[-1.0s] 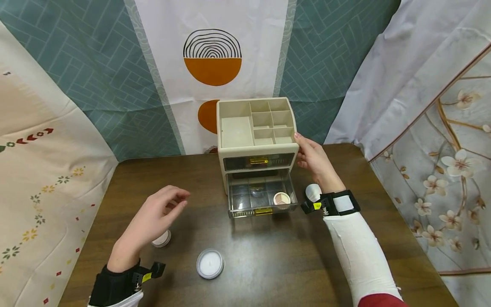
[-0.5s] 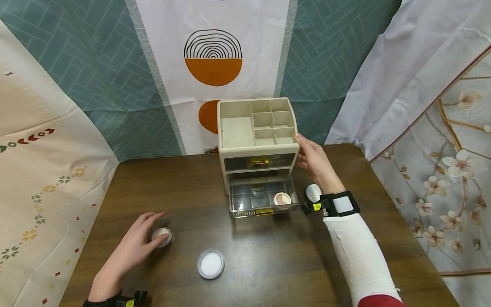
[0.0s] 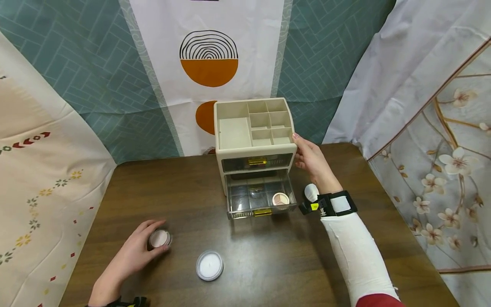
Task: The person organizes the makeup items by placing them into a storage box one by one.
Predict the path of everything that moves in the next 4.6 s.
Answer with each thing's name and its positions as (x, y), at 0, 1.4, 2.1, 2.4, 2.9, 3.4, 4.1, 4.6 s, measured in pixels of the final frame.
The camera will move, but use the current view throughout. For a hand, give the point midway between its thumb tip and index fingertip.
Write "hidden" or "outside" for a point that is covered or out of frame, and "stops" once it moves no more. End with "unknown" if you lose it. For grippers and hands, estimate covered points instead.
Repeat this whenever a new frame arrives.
small pale pink powder jar: (160, 239) (160, 238) (163, 235) (169, 228) (190, 208) (222, 195) (250, 191) (253, 192)
left hand: (165, 235) (165, 236) (167, 233) (174, 227) (194, 209) (227, 198) (254, 195) (256, 196)

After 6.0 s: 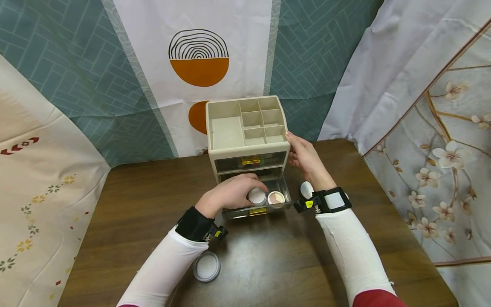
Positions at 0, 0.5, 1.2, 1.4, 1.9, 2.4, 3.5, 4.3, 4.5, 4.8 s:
left hand: (258, 200) (258, 200) (256, 199) (256, 199) (255, 197) (255, 193) (220, 150) (210, 146) stops

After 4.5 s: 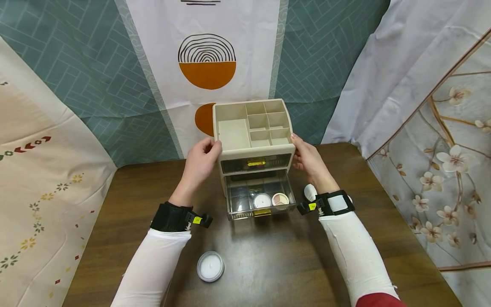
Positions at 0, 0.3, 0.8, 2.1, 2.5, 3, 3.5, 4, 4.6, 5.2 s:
powder jar with patterned white lid: hidden hidden hidden (342, 201) (342, 201) (342, 201) (341, 201) (342, 201) (338, 200) (325, 194)
right hand: (288, 140) (289, 140) (288, 141) (307, 168) (326, 183) (336, 196) (333, 202) (335, 203) (332, 198) (318, 192)

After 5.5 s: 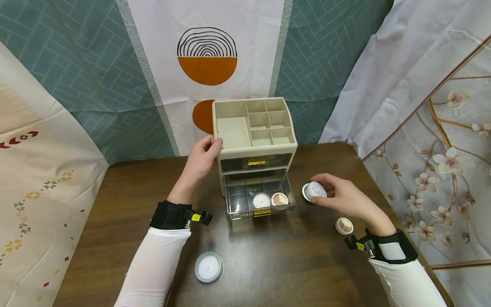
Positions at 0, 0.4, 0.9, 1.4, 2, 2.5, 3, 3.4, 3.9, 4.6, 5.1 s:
powder jar with patterned white lid: (315, 192) (305, 188) (290, 190) (276, 190) (257, 193) (243, 197) (239, 200) (239, 200) (239, 205) stops
right hand: (308, 190) (297, 188) (284, 189) (269, 191) (249, 193) (235, 199) (232, 202) (232, 202) (231, 202) (231, 200) (236, 197)

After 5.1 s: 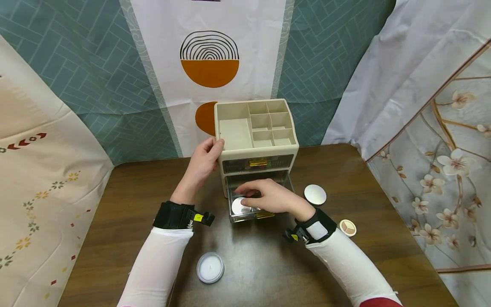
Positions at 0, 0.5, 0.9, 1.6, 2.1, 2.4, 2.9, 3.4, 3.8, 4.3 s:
right hand: (237, 198) (257, 194) (277, 189) (302, 187) (316, 192) (328, 197) (343, 210) (346, 220) (341, 225) (340, 228)

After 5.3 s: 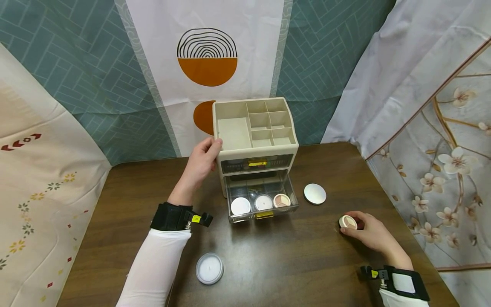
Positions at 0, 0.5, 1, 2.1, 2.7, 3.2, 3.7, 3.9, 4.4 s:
round cream tricolor concealer pot: (348, 223) (342, 217) (332, 209) (300, 191) (284, 190) (269, 189) (257, 189) (253, 190) (249, 189)
right hand: (342, 223) (337, 215) (327, 207) (295, 191) (280, 191) (264, 190) (252, 190) (248, 191) (243, 191)

